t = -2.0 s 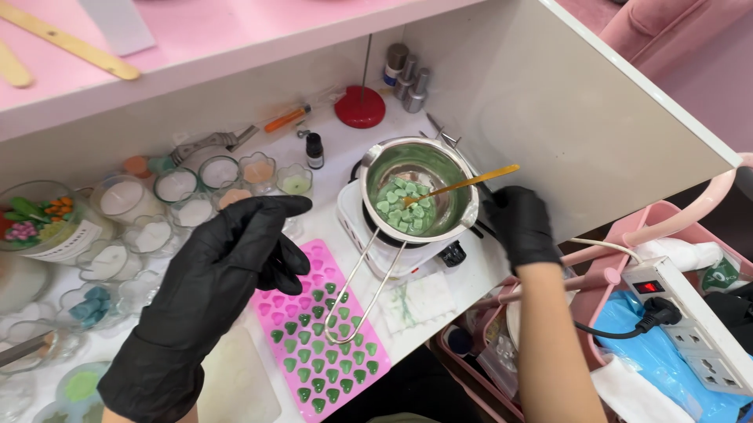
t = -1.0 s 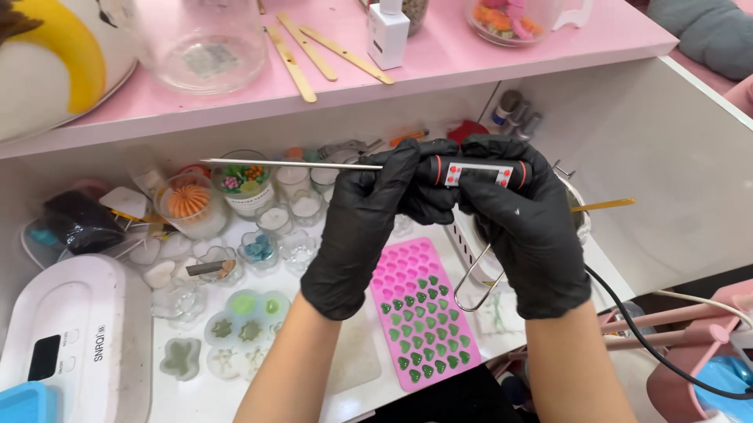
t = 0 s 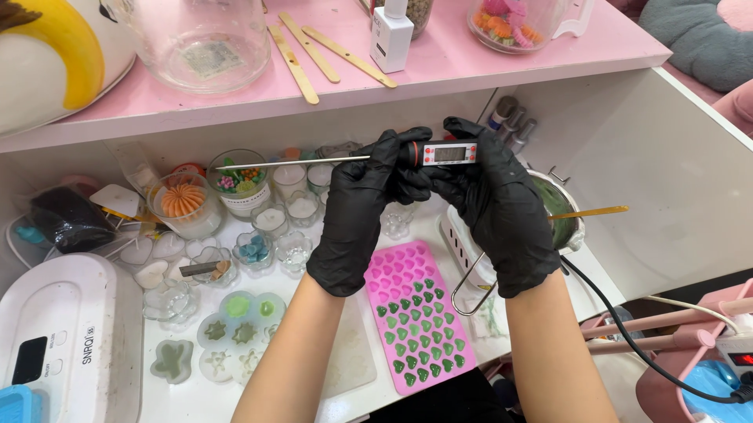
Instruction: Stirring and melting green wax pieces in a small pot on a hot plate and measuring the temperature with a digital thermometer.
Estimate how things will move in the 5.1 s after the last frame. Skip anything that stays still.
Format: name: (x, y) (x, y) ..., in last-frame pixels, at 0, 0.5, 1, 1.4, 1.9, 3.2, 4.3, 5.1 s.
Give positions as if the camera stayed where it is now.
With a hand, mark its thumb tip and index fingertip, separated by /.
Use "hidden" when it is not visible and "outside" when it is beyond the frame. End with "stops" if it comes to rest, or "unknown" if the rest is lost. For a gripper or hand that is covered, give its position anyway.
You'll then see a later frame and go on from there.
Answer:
digital probe thermometer: (409, 154) (410, 157) (413, 158) (422, 158) (615, 144) (642, 243) (635, 240) (636, 238)
left hand: (388, 141)/(422, 136) (389, 141)/(425, 139) (395, 142)/(428, 139) (404, 141)/(437, 138) (493, 253)/(457, 242) (510, 291)/(503, 292) (506, 292)/(499, 286) (501, 291)/(494, 287)
right hand: (490, 138)/(454, 127) (498, 142)/(452, 135) (497, 146)/(451, 140) (520, 148)/(468, 131) (700, 164)/(668, 137) (740, 241)/(706, 218) (725, 239)/(693, 222) (727, 236)/(691, 217)

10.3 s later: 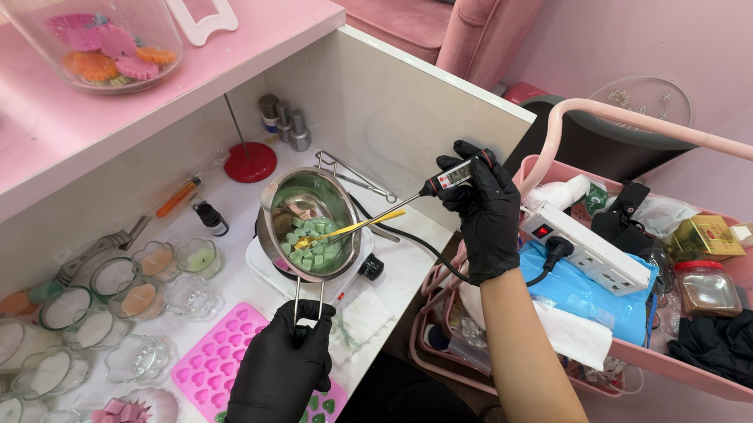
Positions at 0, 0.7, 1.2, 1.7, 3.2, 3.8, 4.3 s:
digital probe thermometer: (427, 189) (429, 190) (440, 187) (437, 181) (473, 336) (458, 338) (547, 304)
left hand: (333, 320)/(330, 317) (335, 319)/(332, 316) (329, 310)/(333, 312) (312, 319)/(336, 313) (344, 351)/(336, 359) (396, 349)/(365, 322) (387, 371)/(369, 352)
right hand: (480, 161)/(461, 147) (481, 163)/(463, 147) (497, 154)/(480, 135) (502, 152)/(497, 127) (517, 338)/(511, 325) (499, 339)/(486, 330) (567, 324)/(582, 314)

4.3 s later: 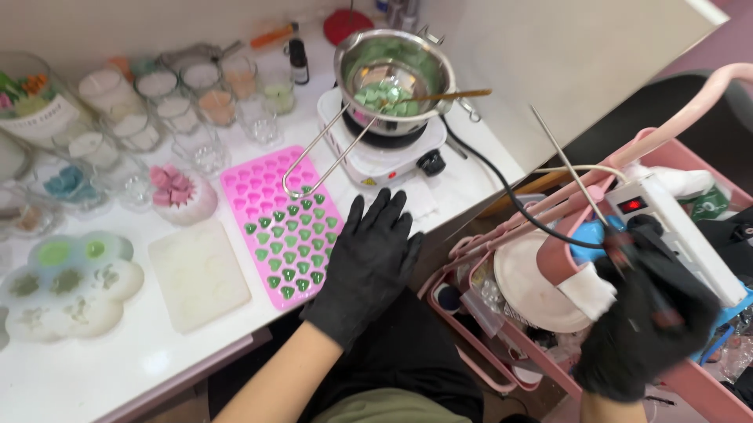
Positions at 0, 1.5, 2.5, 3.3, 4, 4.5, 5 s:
digital probe thermometer: (612, 235) (473, 135) stops
long gold stirring spoon: (438, 96) (438, 96) (409, 50) (435, 58) (422, 41) (437, 49) (448, 53)
left hand: (415, 240)/(403, 221) (364, 231)/(368, 226) (199, 239)/(200, 210) (170, 239)/(169, 230) (174, 233)/(167, 227) (160, 213)/(161, 205) (166, 159)/(161, 136)
right hand: (628, 257)/(652, 250) (432, 210)/(422, 190) (449, 30)/(439, 30) (479, 5)/(465, 39) (450, 24)/(442, 23) (466, 13)/(459, 37) (474, 10)/(465, 35)

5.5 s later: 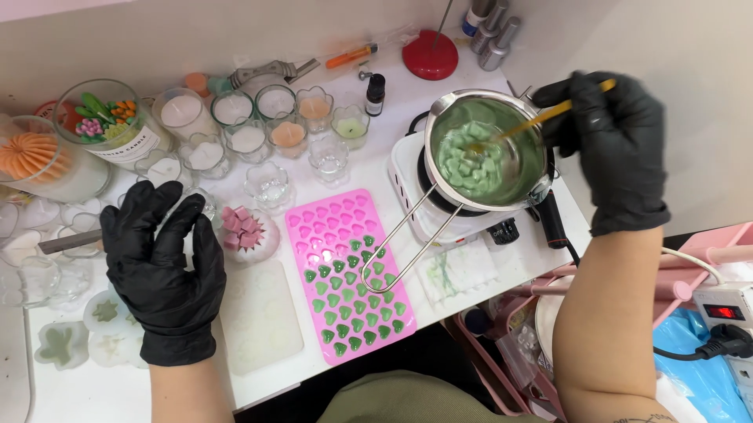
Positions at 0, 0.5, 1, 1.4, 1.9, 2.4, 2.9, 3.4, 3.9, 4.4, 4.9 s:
long gold stirring spoon: (541, 118) (561, 118) (557, 101) (538, 121) (554, 113) (533, 114) (533, 131) (571, 115) (543, 129) (567, 105) (544, 128)
left hand: (199, 224)/(198, 208) (205, 225)/(200, 207) (210, 225)/(208, 208) (182, 230)/(179, 208) (164, 229)/(159, 208) (134, 233)/(122, 215) (135, 234)/(129, 215) (144, 232)/(139, 215) (149, 229)/(150, 219) (153, 231)/(155, 215) (154, 231)/(156, 216)
right hand: (584, 79)/(565, 95) (609, 68)/(584, 94) (609, 54)/(590, 73) (591, 69)/(566, 93) (613, 67)/(586, 86) (584, 75)/(558, 95) (574, 81)/(556, 103) (627, 60)/(602, 85) (606, 75)/(574, 104) (632, 70)/(608, 89) (599, 71)/(570, 102)

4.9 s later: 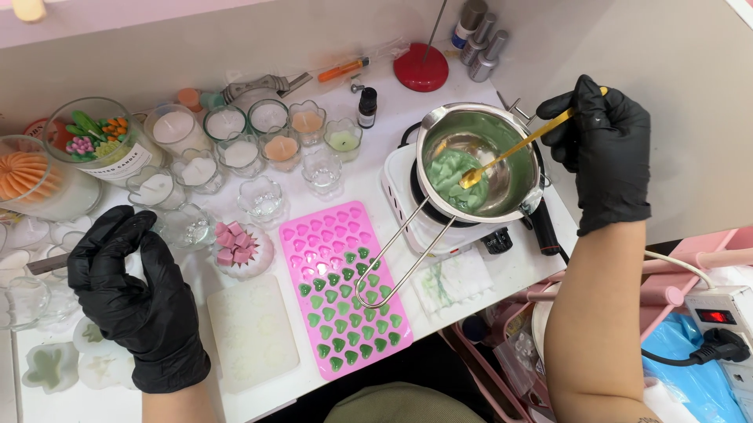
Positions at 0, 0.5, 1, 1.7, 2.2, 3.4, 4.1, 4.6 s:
long gold stirring spoon: (534, 135) (544, 118) (562, 113) (539, 135) (534, 123) (544, 131) (530, 107) (528, 131)
right hand: (586, 80)/(559, 110) (593, 69)/(571, 86) (616, 65)/(588, 93) (599, 74)/(565, 111) (576, 77)/(553, 96) (587, 83)/(571, 102) (578, 62)/(559, 82) (576, 71)/(550, 101)

